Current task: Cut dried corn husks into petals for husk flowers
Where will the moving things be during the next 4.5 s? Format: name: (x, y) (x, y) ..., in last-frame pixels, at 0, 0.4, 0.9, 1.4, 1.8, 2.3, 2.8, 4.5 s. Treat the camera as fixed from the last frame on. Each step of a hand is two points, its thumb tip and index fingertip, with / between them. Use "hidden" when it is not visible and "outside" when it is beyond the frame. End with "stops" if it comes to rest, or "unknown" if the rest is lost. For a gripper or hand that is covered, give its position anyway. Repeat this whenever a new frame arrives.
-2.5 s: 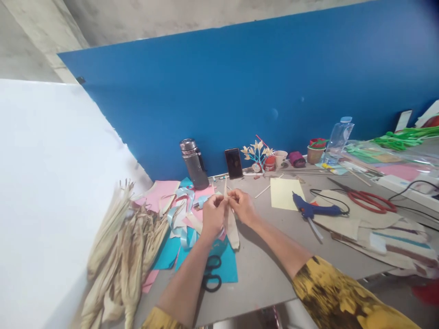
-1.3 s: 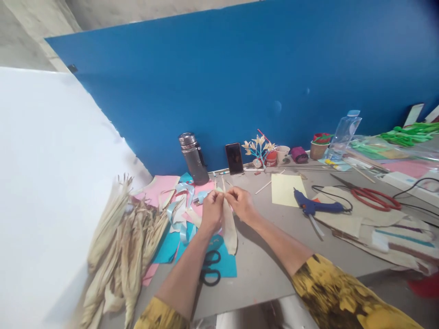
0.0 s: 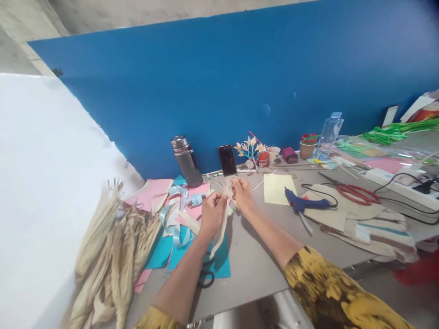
pale dried corn husk piece: (222, 227) (227, 221) (226, 224) (225, 217) (227, 213) (223, 209) (225, 209) (231, 214)
left hand: (227, 196)/(225, 202) (215, 196)/(213, 197) (209, 200)/(205, 204) (222, 194)/(217, 198) (222, 196)/(219, 202) (217, 198)/(219, 202) (221, 198)/(222, 202) (230, 197)/(226, 201)

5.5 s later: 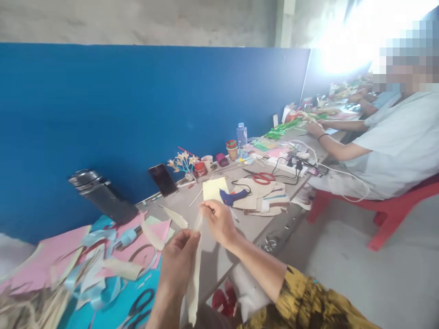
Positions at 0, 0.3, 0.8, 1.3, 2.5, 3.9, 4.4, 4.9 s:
pale dried corn husk piece: (195, 265) (199, 266) (202, 271) (119, 327) (176, 275) (166, 324) (186, 311) (199, 315)
black-handled scissors: (137, 313) (137, 313) (137, 313) (137, 313) (196, 266) (195, 265) (194, 248) (195, 260)
right hand: (206, 202)/(205, 209) (195, 221)/(199, 226) (198, 225)/(202, 233) (161, 276)/(160, 279) (194, 285)/(198, 281) (190, 274)/(198, 285) (177, 271)/(186, 263) (182, 289)/(193, 277)

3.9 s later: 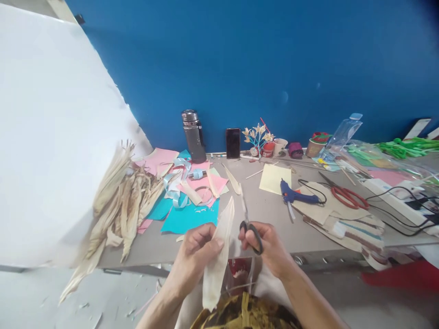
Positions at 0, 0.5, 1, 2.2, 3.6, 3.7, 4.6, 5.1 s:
pale dried corn husk piece: (219, 253) (233, 257) (242, 269) (239, 251) (233, 251) (233, 252) (225, 227) (240, 219)
black-handled scissors: (248, 229) (255, 217) (251, 226) (255, 217) (257, 203) (257, 201) (252, 220) (254, 207)
left hand: (224, 239)/(215, 252) (233, 239)/(227, 252) (233, 217)/(231, 235) (236, 217)/(234, 220) (237, 222)/(227, 234) (238, 221)/(228, 232) (228, 206)/(223, 215) (242, 210)/(238, 214)
right hand: (244, 234)/(240, 244) (236, 224)/(241, 222) (234, 239)/(242, 236) (240, 226)/(244, 225) (241, 211)/(243, 208) (242, 210)/(244, 207) (248, 224)/(241, 221) (238, 216)/(244, 213)

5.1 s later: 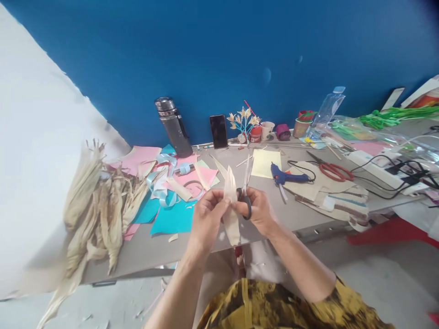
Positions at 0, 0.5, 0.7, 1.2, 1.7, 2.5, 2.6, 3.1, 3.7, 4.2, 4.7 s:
pale dried corn husk piece: (231, 208) (224, 206) (225, 208) (215, 217) (245, 206) (218, 225) (221, 227) (238, 185) (218, 178) (214, 162) (212, 165)
black-handled scissors: (245, 194) (249, 207) (251, 211) (250, 211) (280, 205) (254, 199) (251, 202) (246, 187) (234, 179) (228, 177) (228, 177)
left hand: (232, 200)/(229, 203) (221, 203)/(217, 212) (224, 206)/(218, 214) (218, 206)/(213, 215) (242, 208)/(239, 210) (220, 228)/(217, 239) (222, 221)/(220, 232) (241, 186)/(236, 190) (222, 174)/(222, 178) (215, 166)/(212, 171) (212, 169)/(210, 173)

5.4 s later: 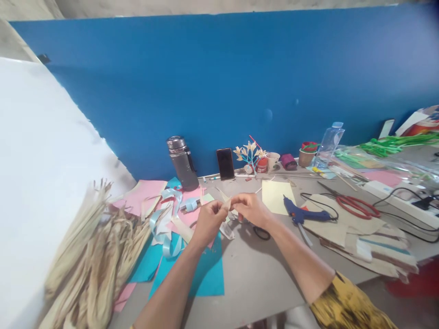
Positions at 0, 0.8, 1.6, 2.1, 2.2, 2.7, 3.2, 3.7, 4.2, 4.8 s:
pale dried corn husk piece: (227, 205) (229, 210) (222, 212) (224, 206) (224, 205) (222, 212) (220, 210) (222, 214) stops
left hand: (228, 207)/(225, 216) (229, 212)/(224, 220) (226, 209)/(223, 217) (224, 206)/(223, 209) (221, 203)/(219, 207) (221, 214)/(222, 217) (210, 199)/(212, 204) (220, 211)/(218, 217) (228, 208)/(223, 214) (224, 207)/(221, 213)
right hand: (235, 207)/(229, 209) (236, 208)/(232, 210) (246, 196)/(240, 194) (225, 208)/(228, 212) (226, 208)/(228, 214) (229, 216)/(227, 221) stops

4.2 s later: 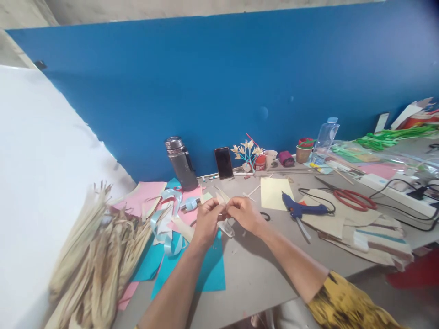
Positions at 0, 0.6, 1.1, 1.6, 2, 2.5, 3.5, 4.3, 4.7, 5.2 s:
left hand: (226, 204)/(222, 211) (223, 203)/(220, 209) (227, 205)/(225, 213) (215, 197)/(211, 207) (221, 201)/(219, 209) (216, 196)/(220, 202) (221, 202)/(219, 208) (229, 209)/(223, 211) (222, 200)/(219, 205) (220, 200)/(218, 203)
right hand: (229, 210)/(228, 215) (230, 213)/(228, 217) (230, 210)/(230, 215) (230, 206)/(229, 212) (231, 212)/(227, 215) (229, 197)/(233, 204) (229, 203)/(230, 207) stops

